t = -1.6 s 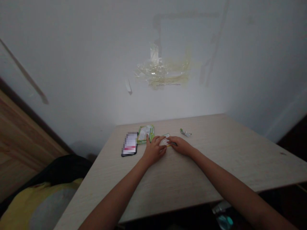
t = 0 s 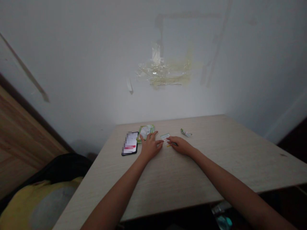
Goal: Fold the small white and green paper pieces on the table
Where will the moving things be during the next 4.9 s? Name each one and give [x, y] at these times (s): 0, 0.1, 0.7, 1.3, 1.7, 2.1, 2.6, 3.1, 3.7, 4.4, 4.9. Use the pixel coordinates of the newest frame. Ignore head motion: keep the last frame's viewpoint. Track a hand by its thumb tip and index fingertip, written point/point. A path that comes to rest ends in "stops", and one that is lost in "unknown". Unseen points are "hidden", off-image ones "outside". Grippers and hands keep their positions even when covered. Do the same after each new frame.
left hand: [163, 144]/[163, 142] [162, 143]/[163, 141] [160, 141]/[161, 137] [161, 142]/[161, 137] [164, 147]/[163, 142] [167, 149]/[162, 141] [165, 146]/[163, 142] [164, 145]/[163, 143] [162, 143]/[162, 143] [160, 143]/[165, 135] [163, 143]/[159, 141]
right hand: [170, 144]/[166, 141] [170, 144]/[166, 141] [171, 146]/[166, 143] [170, 146]/[167, 145] [171, 145]/[168, 138] [174, 144]/[169, 139] [174, 144]/[170, 139] [175, 142]/[173, 141] [171, 146]/[171, 145] [172, 147]/[168, 143] [173, 146]/[173, 142]

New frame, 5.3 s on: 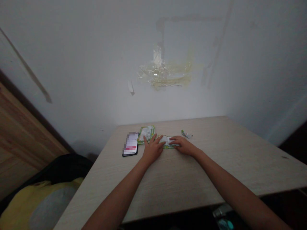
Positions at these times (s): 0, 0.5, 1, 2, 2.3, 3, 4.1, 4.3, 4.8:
left hand: [162, 147]/[167, 143] [166, 151]/[167, 145] [166, 151]/[167, 146] [165, 145]/[166, 145] [165, 145]/[166, 139] [165, 146]/[165, 146] [165, 146]/[165, 147] [166, 146]/[166, 147] [168, 149]/[170, 149]
right hand: [175, 147]/[169, 145] [174, 151]/[169, 144] [173, 150]/[170, 145] [174, 143]/[173, 143] [174, 142]/[172, 139] [174, 143]/[171, 143] [171, 145]/[169, 145] [173, 143]/[170, 143] [173, 142]/[170, 139]

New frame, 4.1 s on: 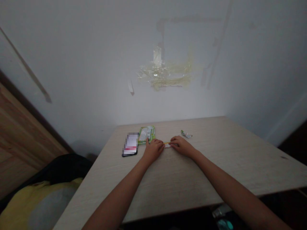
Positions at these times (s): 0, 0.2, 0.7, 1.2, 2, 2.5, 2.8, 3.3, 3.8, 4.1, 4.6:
right hand: [171, 145]/[168, 145] [172, 144]/[169, 143] [172, 142]/[170, 139] [172, 144]/[168, 142] stops

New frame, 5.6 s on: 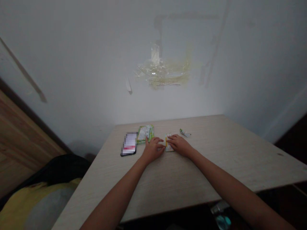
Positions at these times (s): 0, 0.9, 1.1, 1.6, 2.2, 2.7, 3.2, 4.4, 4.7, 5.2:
left hand: [165, 148]/[166, 149] [165, 148]/[167, 147] [167, 145]/[167, 144] [167, 146]/[168, 142] [168, 146]/[169, 141] [168, 146]/[168, 141] [168, 146]/[168, 137] [168, 146]/[168, 137] [168, 146]/[170, 140] [169, 148]/[170, 140]
right hand: [170, 144]/[166, 142] [170, 144]/[166, 140] [171, 144]/[167, 140] [170, 144]/[167, 140] [170, 144]/[167, 140] [170, 144]/[167, 140] [171, 143]/[169, 141] [173, 144]/[172, 145] stops

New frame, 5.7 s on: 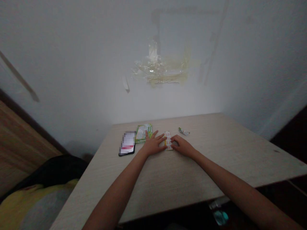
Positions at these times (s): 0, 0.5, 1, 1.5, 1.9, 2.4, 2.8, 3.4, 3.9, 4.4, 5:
right hand: [172, 145]/[171, 143] [172, 145]/[170, 144] [173, 144]/[170, 143] [173, 147]/[171, 147] [175, 151]/[172, 152] [175, 152]/[174, 153] [175, 147]/[172, 147] [174, 144]/[172, 144] [173, 141]/[170, 139] [171, 137]/[169, 136] [170, 136]/[169, 135]

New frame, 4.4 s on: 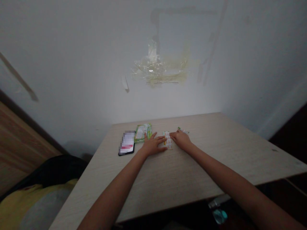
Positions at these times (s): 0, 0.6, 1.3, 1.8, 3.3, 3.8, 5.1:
left hand: [167, 149]/[168, 140] [167, 149]/[168, 139] [166, 147]/[165, 140] [163, 145]/[167, 143] [164, 143]/[165, 140] [161, 139]/[163, 133] [163, 141]/[165, 140]

